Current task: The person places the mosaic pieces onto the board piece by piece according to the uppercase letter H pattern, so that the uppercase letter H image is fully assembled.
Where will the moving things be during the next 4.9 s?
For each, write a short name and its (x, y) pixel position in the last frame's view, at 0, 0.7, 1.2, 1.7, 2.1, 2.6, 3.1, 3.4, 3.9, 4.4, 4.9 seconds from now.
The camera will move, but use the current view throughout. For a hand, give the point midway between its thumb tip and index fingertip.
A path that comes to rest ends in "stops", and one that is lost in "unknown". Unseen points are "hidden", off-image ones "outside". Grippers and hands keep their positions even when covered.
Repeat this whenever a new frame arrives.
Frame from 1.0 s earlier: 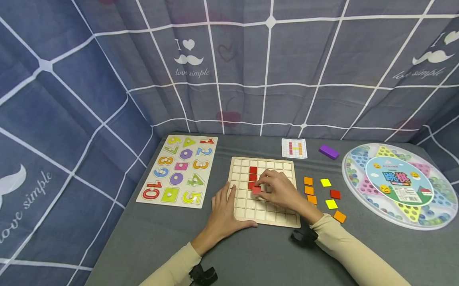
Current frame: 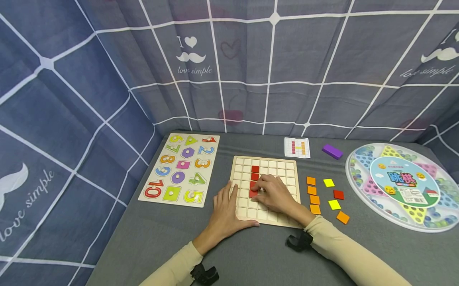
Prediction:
red square tile: (339, 195) (339, 195) (339, 195) (339, 195) (338, 195) (337, 196) (328, 196) (327, 195) stops
right hand: (251, 198) (251, 197) (253, 197) (289, 196) (318, 199) (331, 203) (323, 200) stops

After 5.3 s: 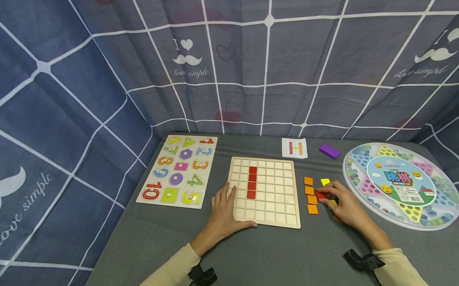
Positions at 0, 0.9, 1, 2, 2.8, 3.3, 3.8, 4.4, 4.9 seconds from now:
red square tile: (321, 195) (319, 195) (320, 194) (251, 201) stops
right hand: (319, 197) (318, 198) (318, 197) (247, 205) (247, 207) (247, 207) (247, 207) (280, 195) (320, 182)

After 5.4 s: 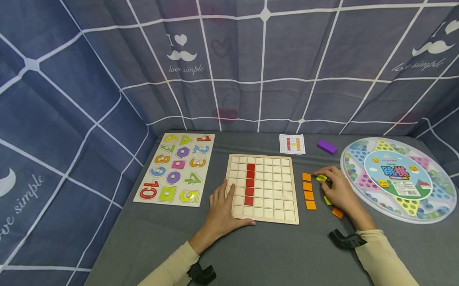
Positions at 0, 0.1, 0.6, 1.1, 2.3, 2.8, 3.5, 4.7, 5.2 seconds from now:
yellow square tile: (321, 178) (322, 178) (320, 178) (320, 176) (320, 176) (319, 175) (265, 183) (259, 183) (259, 184)
right hand: (319, 180) (319, 178) (319, 177) (321, 178) (321, 177) (320, 176) (264, 185) (256, 186) (257, 187)

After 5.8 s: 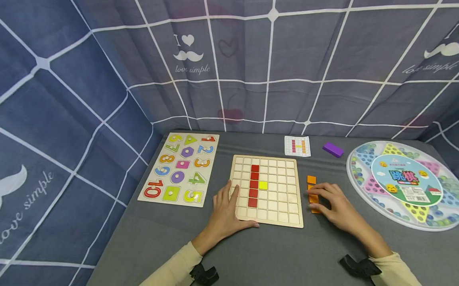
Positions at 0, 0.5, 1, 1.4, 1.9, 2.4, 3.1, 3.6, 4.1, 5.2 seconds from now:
yellow square tile: (335, 203) (335, 203) (332, 203) (329, 204) (328, 204) (328, 204) (327, 204) (322, 200) (296, 191) (273, 186)
right hand: (309, 201) (331, 204) (329, 206) (328, 206) (327, 206) (328, 207) (327, 206) (322, 202) (295, 192) (270, 187)

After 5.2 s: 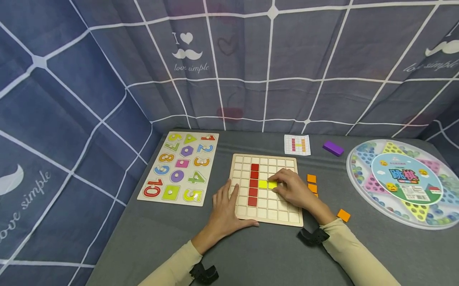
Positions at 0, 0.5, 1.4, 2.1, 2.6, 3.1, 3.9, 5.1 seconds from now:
right hand: (270, 186) (270, 187) (270, 187) (298, 175) (310, 177) stops

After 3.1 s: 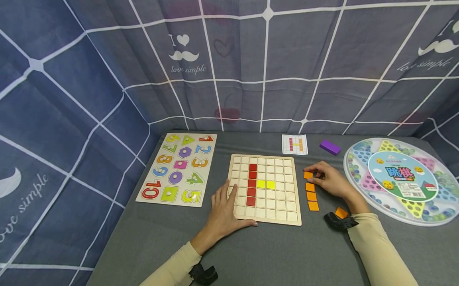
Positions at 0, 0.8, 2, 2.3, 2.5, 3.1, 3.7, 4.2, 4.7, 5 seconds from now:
orange square tile: (308, 175) (308, 175) (308, 174) (307, 172) (306, 171) (289, 166) (279, 164) stops
right hand: (307, 175) (307, 175) (307, 174) (307, 172) (304, 171) (288, 166) (278, 163) stops

